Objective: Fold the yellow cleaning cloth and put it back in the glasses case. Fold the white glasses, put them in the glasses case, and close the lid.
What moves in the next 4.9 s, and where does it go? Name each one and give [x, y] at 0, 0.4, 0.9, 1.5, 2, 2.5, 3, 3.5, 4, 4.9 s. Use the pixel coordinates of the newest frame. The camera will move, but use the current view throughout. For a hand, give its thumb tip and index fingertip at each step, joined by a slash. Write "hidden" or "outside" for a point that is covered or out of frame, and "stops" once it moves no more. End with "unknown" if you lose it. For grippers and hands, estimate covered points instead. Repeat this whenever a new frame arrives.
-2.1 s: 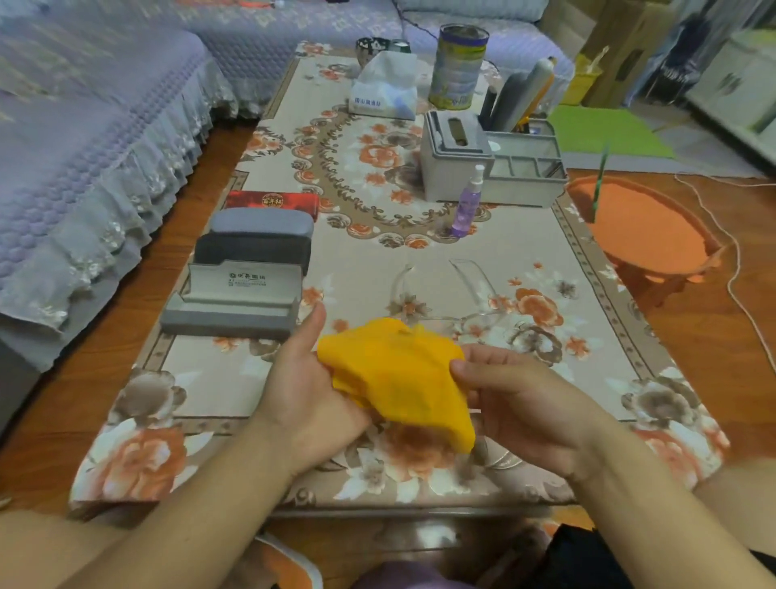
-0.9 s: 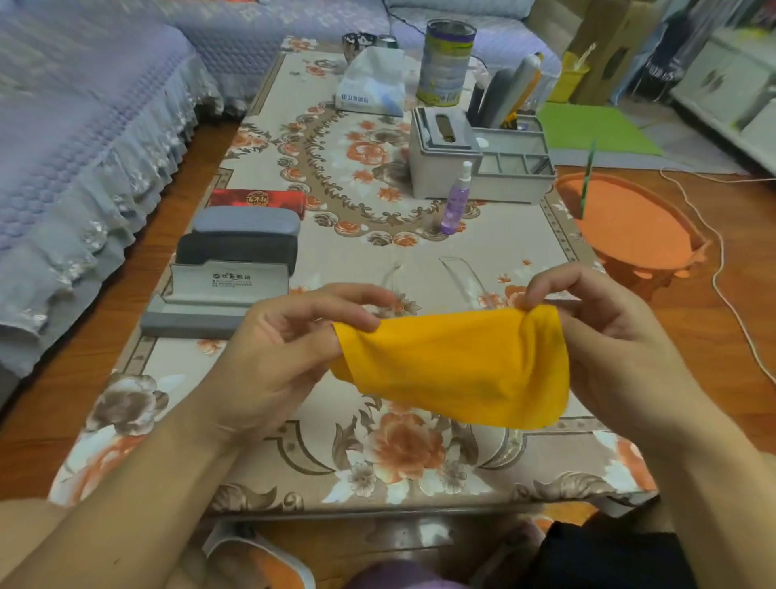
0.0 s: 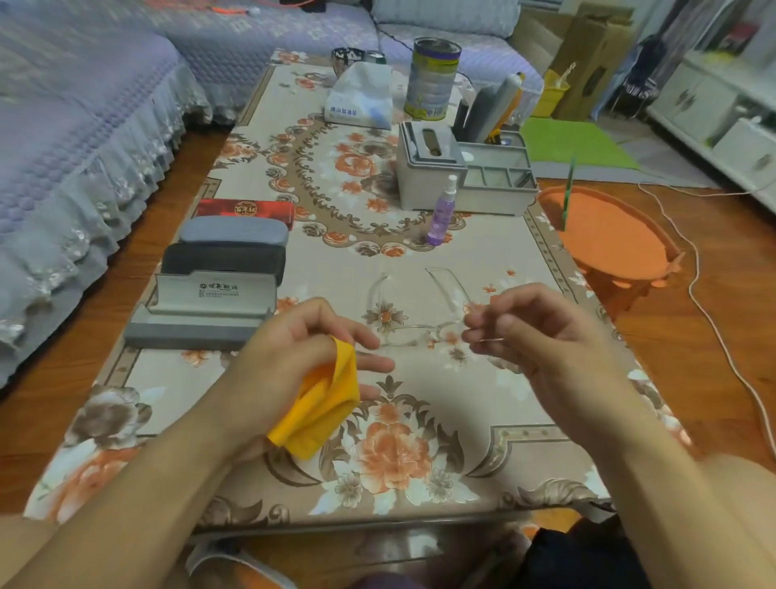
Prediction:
yellow cleaning cloth: [319, 401] [357, 394] [353, 382] [388, 377] [389, 356] [352, 351] [180, 301] [191, 322] [228, 331] [211, 320]
grey rectangular glasses case: [204, 315] [204, 315] [204, 315] [204, 315] [204, 315] [204, 315] [204, 315] [208, 319] [228, 330] [186, 317]
clear white-framed glasses: [422, 325] [422, 325] [422, 325] [422, 325] [422, 325] [422, 325] [422, 325] [422, 325] [422, 325] [315, 293]
left hand: [353, 352]/[353, 350] [344, 349]/[351, 342] [327, 365]/[324, 347] [335, 322]/[337, 335] [343, 351]/[346, 309] [300, 343]/[320, 348] [138, 286]/[159, 288] [145, 306]/[159, 315] [226, 349]/[218, 351] [239, 279]/[272, 269]
right hand: [492, 322]/[487, 317] [388, 428]/[373, 372] [415, 379]/[401, 387] [435, 327]/[433, 348] [445, 377]/[438, 303] [440, 344]/[425, 355] [255, 308]/[241, 314] [258, 314]/[254, 316] [276, 345]/[271, 336] [406, 251]/[375, 273]

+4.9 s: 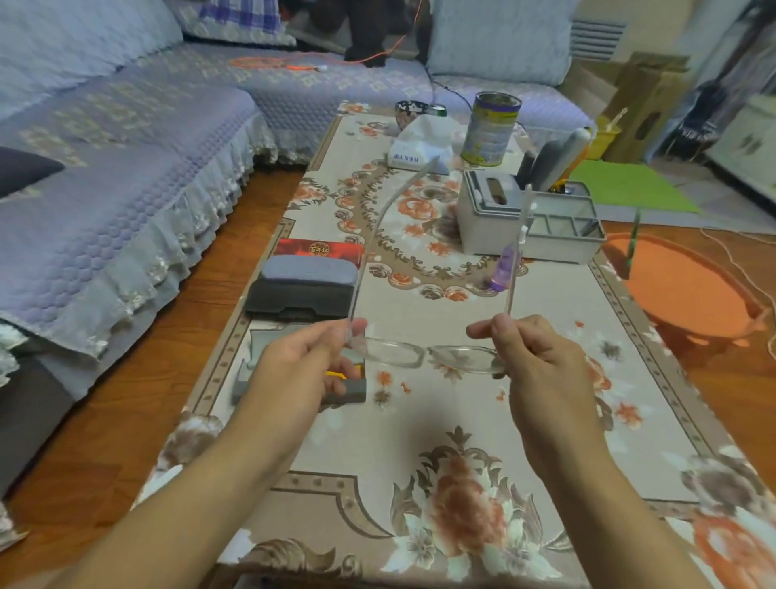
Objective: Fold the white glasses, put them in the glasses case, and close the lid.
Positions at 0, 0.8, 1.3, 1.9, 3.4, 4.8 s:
yellow cleaning cloth: [335, 375] [335, 375] [335, 375] [317, 399] [279, 395] [279, 395]
grey rectangular glasses case: [301, 370] [301, 370] [301, 370] [336, 385] [331, 414] [404, 303]
clear white-framed glasses: [428, 353] [404, 383] [380, 412] [362, 309] [331, 399] [331, 399]
left hand: [335, 326]/[367, 318] [330, 373]/[362, 356] [344, 384]/[353, 382] [293, 423]/[325, 420] [291, 407]/[311, 408] [259, 299]/[274, 276]
right hand: [501, 310]/[469, 329] [468, 348]/[469, 346] [412, 408]/[393, 398] [379, 312]/[369, 309] [414, 400]/[398, 396] [421, 343]/[427, 314]

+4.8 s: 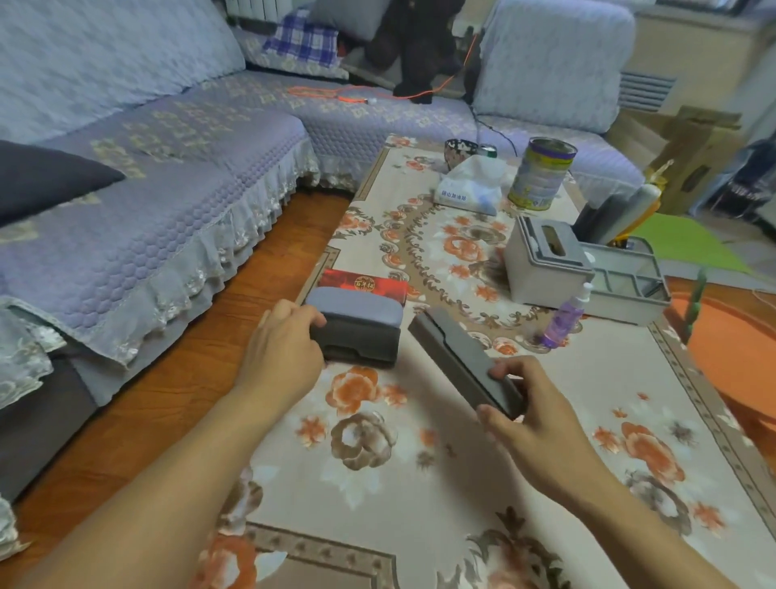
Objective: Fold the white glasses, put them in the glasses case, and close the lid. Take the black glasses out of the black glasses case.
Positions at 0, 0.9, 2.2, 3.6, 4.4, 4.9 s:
grey rectangular glasses case: [467, 363] [358, 421] [346, 428] [355, 434] [366, 437] [345, 402]
black glasses case: [355, 340] [355, 340] [355, 340] [355, 340] [334, 339] [447, 374]
left hand: [305, 336]/[322, 313] [315, 436]/[325, 356] [279, 426]/[291, 352] [286, 423]/[304, 363] [346, 445]/[371, 407] [319, 411]/[347, 381]
right hand: [478, 408]/[490, 377] [408, 379]/[401, 376] [377, 420]/[375, 436] [371, 409]/[374, 408] [371, 367]/[366, 330] [481, 406]/[479, 376]

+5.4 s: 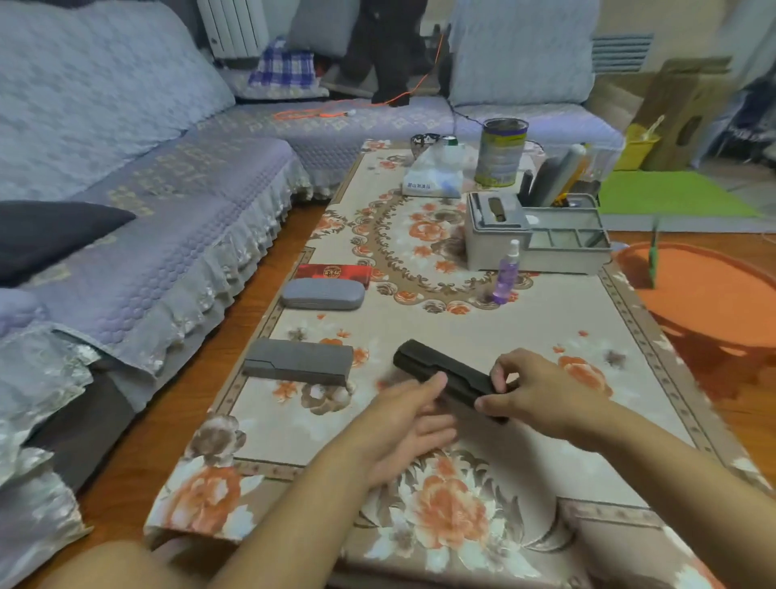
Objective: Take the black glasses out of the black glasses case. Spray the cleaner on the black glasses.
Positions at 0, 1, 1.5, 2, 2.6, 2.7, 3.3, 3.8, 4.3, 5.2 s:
black glasses case: [449, 378] [466, 398] [435, 373] [423, 391] [323, 319] [322, 323] [327, 319] [314, 317] stops
black-framed glasses: hidden [489, 390] [555, 344] [544, 351] [497, 324] [492, 319] [465, 327] [479, 428] [464, 419] [468, 456]
left hand: [448, 383]/[446, 386] [474, 409]/[465, 390] [442, 355]/[432, 368] [444, 353]/[395, 324] [298, 309]/[297, 277] [299, 315]/[297, 289] [321, 303]/[316, 284] [454, 412]/[463, 412] [422, 352]/[429, 352] [435, 385]/[448, 374]
right hand: [474, 399]/[502, 395] [546, 404]/[545, 412] [601, 372]/[595, 385] [588, 373]/[589, 389] [542, 353]/[533, 359] [535, 343]/[527, 350] [507, 348]/[501, 353] [532, 443]/[532, 443] [509, 448]/[516, 434] [441, 369]/[428, 364]

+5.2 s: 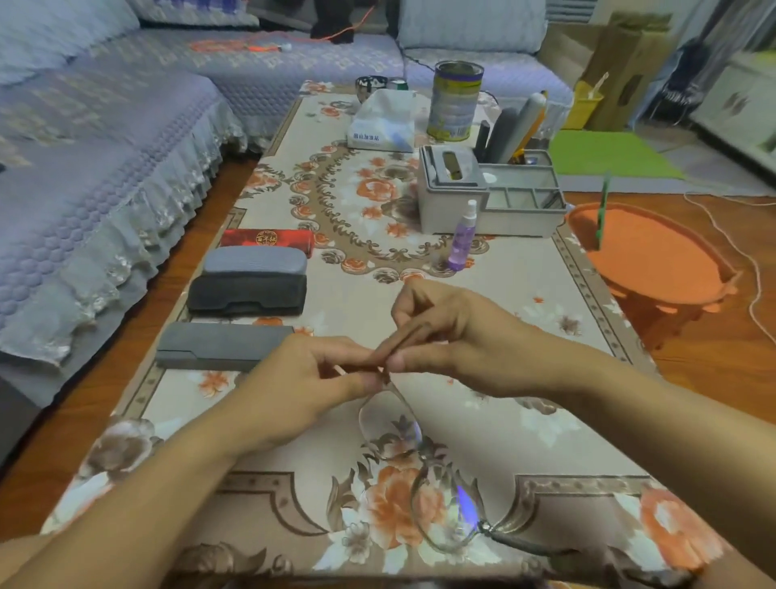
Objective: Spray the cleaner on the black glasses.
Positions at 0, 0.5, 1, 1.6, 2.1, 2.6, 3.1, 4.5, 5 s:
black-framed glasses: [424, 459] [351, 335] [326, 303] [413, 326] [432, 322] [446, 334] [448, 338] [434, 338] [426, 343]
purple spray bottle: [462, 238] [462, 238] [508, 242] [533, 428] [503, 433] [497, 443] [548, 399] [535, 415] [531, 389]
left hand: [386, 378]/[401, 364] [308, 306]/[315, 306] [298, 299]/[300, 293] [367, 353]/[373, 344] [373, 359]/[377, 356] [383, 373]/[392, 370] [387, 375]/[395, 371] [376, 366]/[378, 355] [364, 362]/[365, 346]
right hand: [392, 359]/[377, 354] [465, 229]/[474, 224] [501, 224]/[506, 203] [522, 361]/[491, 393] [499, 353]/[473, 442] [481, 362]/[469, 439] [541, 317]/[523, 392] [547, 339]/[508, 414] [527, 346]/[507, 364]

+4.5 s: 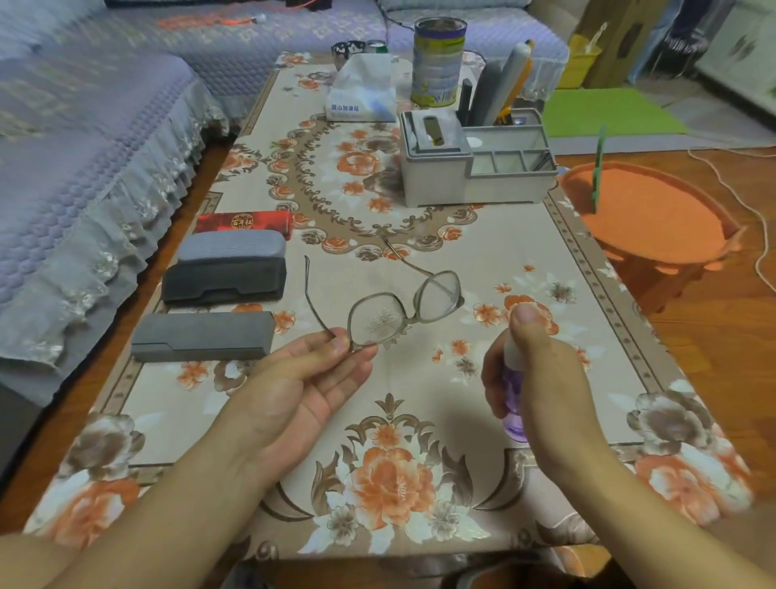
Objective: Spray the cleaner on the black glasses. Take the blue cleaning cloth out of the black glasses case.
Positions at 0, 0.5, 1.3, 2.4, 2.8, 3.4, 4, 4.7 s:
black glasses case: [224, 281] [224, 281] [224, 281] [247, 283] [395, 326] [385, 332] [374, 326] [371, 328]
black-framed glasses: [409, 315] [402, 320] [311, 343] [211, 358] [357, 386] [420, 392] [390, 419] [336, 444]
purple spray bottle: [515, 389] [513, 362] [458, 204] [451, 205] stops
blue cleaning cloth: hidden hidden hidden hidden hidden hidden [361, 320] [342, 314]
left hand: [348, 347]/[351, 335] [335, 344]/[338, 327] [251, 301]/[259, 295] [126, 341]/[131, 322] [293, 355]/[302, 346] [361, 350]/[372, 340] [331, 362]/[342, 350] [284, 384]/[292, 371]
right hand: [525, 307]/[489, 389] [506, 317]/[489, 337] [446, 207]/[455, 199] [286, 303]/[293, 267] [433, 341]/[446, 307] [422, 338]/[438, 323] [415, 321]/[412, 320] [383, 319]/[381, 324]

